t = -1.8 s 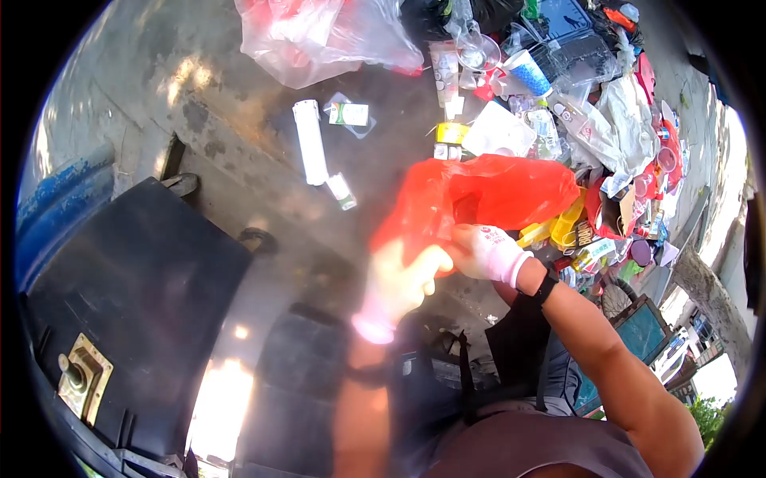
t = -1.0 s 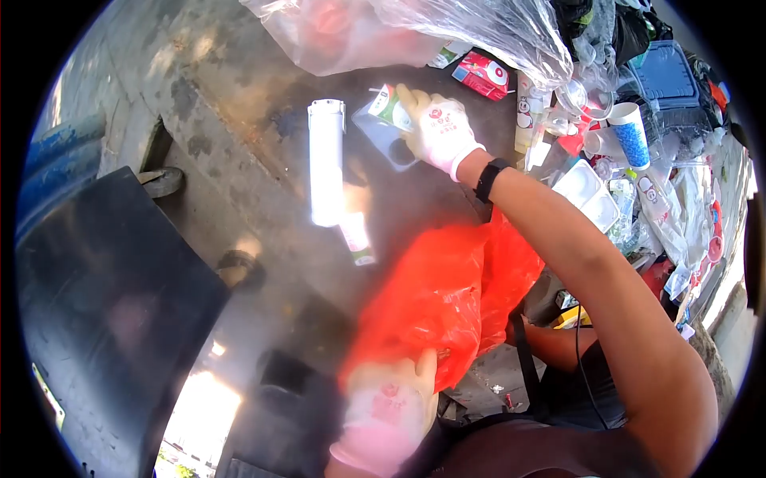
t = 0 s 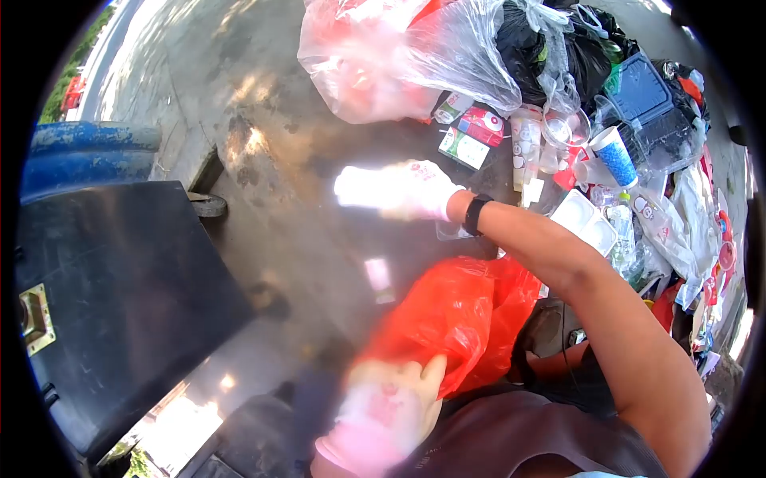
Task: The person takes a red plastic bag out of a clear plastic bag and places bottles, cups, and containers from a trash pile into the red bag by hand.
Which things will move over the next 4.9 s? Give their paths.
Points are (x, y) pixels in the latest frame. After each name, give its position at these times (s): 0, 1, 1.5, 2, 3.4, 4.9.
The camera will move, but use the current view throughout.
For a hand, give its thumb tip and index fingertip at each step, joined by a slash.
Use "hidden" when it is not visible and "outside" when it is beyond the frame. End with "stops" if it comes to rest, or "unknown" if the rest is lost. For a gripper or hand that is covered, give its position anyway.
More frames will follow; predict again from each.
red plastic bag: (455, 320) (498, 301) (498, 303) (497, 309) (494, 254) (494, 254)
white cylindrical filter cartridge: (381, 189) (539, 89) (541, 123) (529, 132) (336, 197) (322, 257)
left hand: (430, 399)/(432, 365) (456, 355)/(456, 341) (457, 345)/(452, 341) (458, 344)/(451, 338) (330, 197)/(337, 153) (330, 280)/(327, 269)
right hand: (390, 207)/(392, 186) (525, 85)/(528, 57) (531, 114)/(528, 79) (510, 122)/(514, 87) (345, 226)/(372, 134) (368, 277)/(371, 269)

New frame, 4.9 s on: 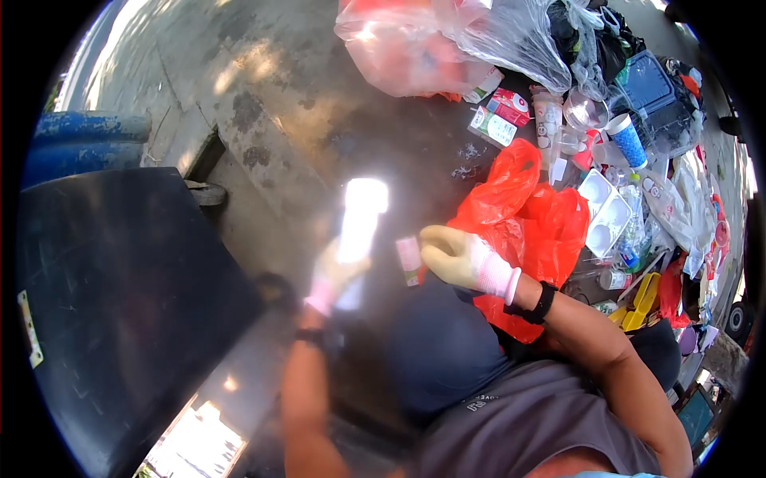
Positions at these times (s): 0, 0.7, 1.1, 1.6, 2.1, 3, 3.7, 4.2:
white cylindrical filter cartridge: (358, 237) (366, 233) (382, 228) (392, 223) (385, 246) (367, 249) (359, 255) (362, 257)
left hand: (367, 261)/(358, 251) (373, 260)/(356, 250) (390, 258)/(378, 249) (422, 233)/(410, 225) (384, 279)/(373, 271) (371, 275)/(363, 275) stops
right hand: (426, 251)/(422, 244) (451, 247)/(443, 236) (482, 224)/(472, 213) (494, 220)/(481, 211) (502, 214)/(494, 199) (498, 221)/(490, 203) stops

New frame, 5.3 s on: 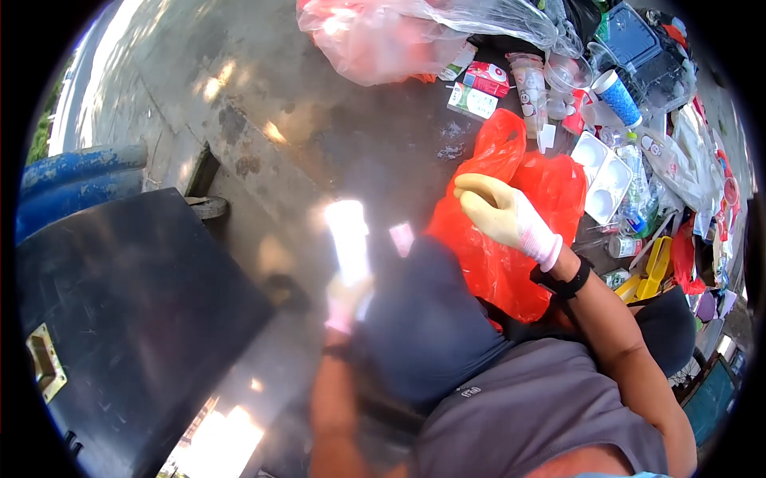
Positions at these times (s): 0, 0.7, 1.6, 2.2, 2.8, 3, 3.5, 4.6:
red plastic bag: (505, 239) (505, 239) (505, 239) (505, 239) (510, 241) (497, 253) (467, 118) (471, 163)
white cylindrical filter cartridge: (351, 253) (366, 252) (354, 243) (328, 145) (339, 144) stops
left hand: (373, 277)/(363, 273) (379, 281)/(371, 275) (372, 261)/(363, 260) (326, 144)/(298, 144) (534, 184)/(501, 150) (517, 197)/(494, 178) (410, 58)/(408, 54) (402, 89)/(406, 71)
right hand: (469, 200)/(462, 184) (472, 201)/(464, 184) (472, 204)/(464, 186) (583, 142)/(582, 130) (517, 220)/(525, 202) (500, 223)/(498, 211) (476, 170)/(471, 141) (493, 217)/(485, 179)

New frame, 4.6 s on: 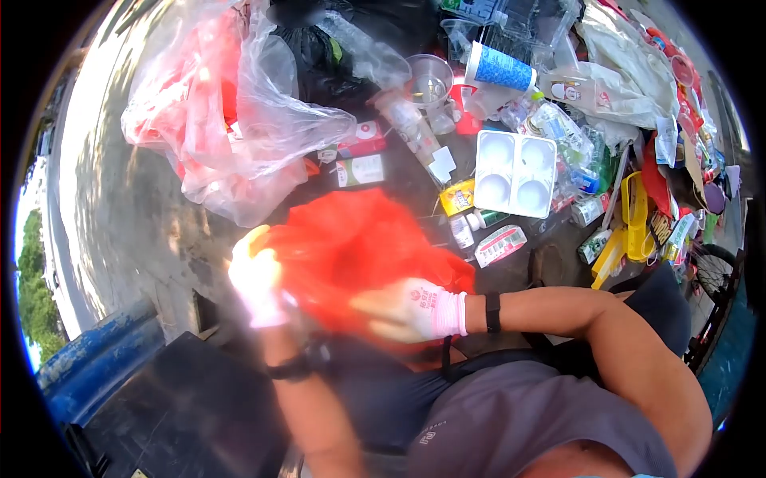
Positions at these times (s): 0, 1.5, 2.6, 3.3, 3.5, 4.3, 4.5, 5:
tall printed clear plastic cup: (413, 131) (413, 131) (413, 131) (390, 117) (393, 115) (366, 162) (372, 223) hidden
wide clear plastic cup: (427, 80) (427, 80) (390, 251) hidden hidden hidden hidden hidden
left hand: (266, 251)/(264, 228) (274, 231)/(277, 213) (267, 213)/(273, 215) (275, 241)/(276, 217) (277, 233)/(280, 213) (265, 207)/(273, 207) (269, 212)/(276, 205) (279, 224)/(282, 203)
right hand: (380, 317)/(357, 292) (389, 287)/(393, 286) (394, 282)/(395, 280) (399, 148)/(416, 120) (402, 143)/(418, 122) (384, 214)/(380, 166) (401, 263)/(385, 238) (401, 203)/(394, 198)

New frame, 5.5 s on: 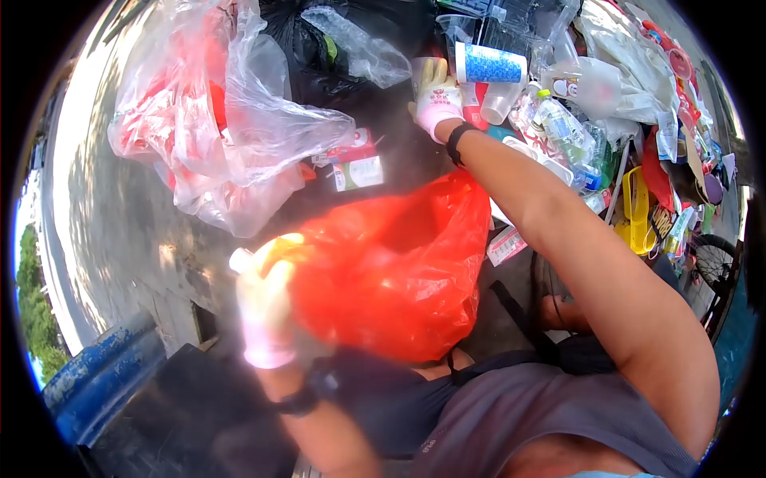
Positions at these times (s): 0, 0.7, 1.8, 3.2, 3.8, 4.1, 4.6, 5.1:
red plastic bag: (389, 272) (383, 266) (384, 272) (410, 278) (412, 277) (418, 275) stops
tall printed clear plastic cup: hidden hidden hidden (415, 238) (400, 231) hidden hidden hidden
frosted cup with red printed lid: (427, 79) (432, 100) (400, 190) (426, 160) (420, 166) (387, 204) (408, 232) hidden
left hand: (286, 260)/(294, 238) (281, 260)/(286, 239) (344, 257)/(339, 235) (381, 253)/(392, 239) (381, 246)/(388, 237) (356, 232)/(324, 197) (417, 236)/(395, 197) (421, 239)/(402, 202)
right hand: (412, 106)/(434, 60) (430, 114)/(444, 89) (410, 229)/(403, 198) (412, 204)/(408, 194) (396, 220)/(397, 180) (390, 226)/(392, 175) (402, 255)/(386, 185) (408, 261)/(389, 225)

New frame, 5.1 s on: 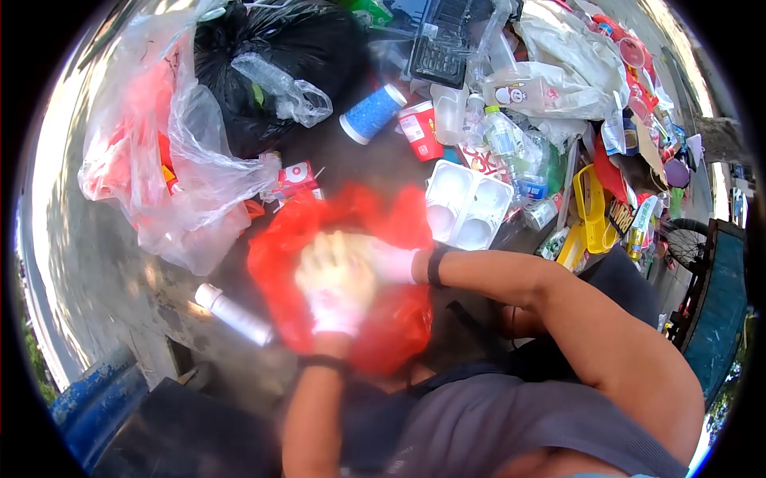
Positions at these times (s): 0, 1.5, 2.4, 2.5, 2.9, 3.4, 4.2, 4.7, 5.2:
frosted cup with red printed lid: hidden (335, 267) (332, 257) (330, 263) (336, 265) (343, 246) (342, 251) hidden hidden
frosted cup with white lid: (449, 115) (449, 115) (449, 115) (449, 115) (449, 115) (425, 119) (326, 227) (304, 297) (298, 283)
left hand: (357, 267)/(335, 234) (312, 258)/(309, 237) (322, 263)/(321, 244) (326, 261)/(323, 242) (319, 247)/(319, 235) (329, 248)/(316, 225) (335, 237)/(324, 224) (301, 242)/(278, 203) (293, 230)/(292, 225)
right hand: (346, 289)/(326, 256) (334, 261)/(352, 239) (339, 257)/(339, 247) (334, 258)/(335, 248) (326, 258)/(321, 243) (417, 140)/(446, 118) (341, 253)/(331, 199) (314, 285)/(300, 220) (314, 293)/(299, 221)

